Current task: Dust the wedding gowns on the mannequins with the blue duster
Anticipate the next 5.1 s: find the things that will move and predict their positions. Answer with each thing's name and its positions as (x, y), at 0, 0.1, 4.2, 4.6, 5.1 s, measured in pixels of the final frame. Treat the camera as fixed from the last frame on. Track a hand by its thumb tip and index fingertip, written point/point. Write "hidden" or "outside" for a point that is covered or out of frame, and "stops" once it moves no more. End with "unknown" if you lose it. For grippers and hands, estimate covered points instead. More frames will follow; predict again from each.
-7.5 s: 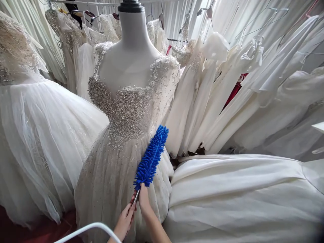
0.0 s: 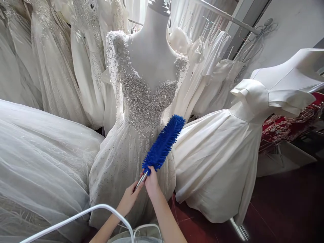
blue microfiber duster: (161, 148) (154, 146) (120, 164) (114, 160) (115, 169)
left hand: (142, 184)/(143, 190) (139, 183)/(139, 189) (127, 202)/(132, 212) (125, 202)/(130, 211) (122, 201)/(131, 209)
right hand: (147, 164)/(143, 169) (144, 166)/(140, 171) (118, 189)/(119, 194) (116, 187)/(116, 195) (112, 188)/(115, 194)

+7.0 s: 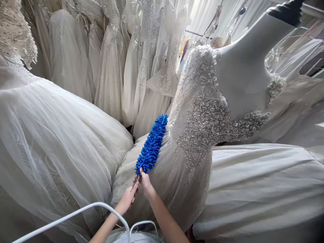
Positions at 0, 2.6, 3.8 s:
blue microfiber duster: (150, 149) (138, 152) (141, 154)
left hand: (138, 182)/(138, 194) (133, 177)/(135, 187) (132, 181)/(131, 192)
right hand: (140, 166)/(136, 175) (133, 162)/(129, 171) unknown

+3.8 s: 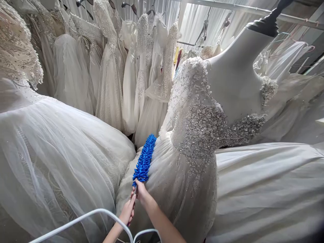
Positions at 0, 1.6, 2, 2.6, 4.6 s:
blue microfiber duster: (143, 164) (137, 185) (142, 182) (156, 173) (139, 199)

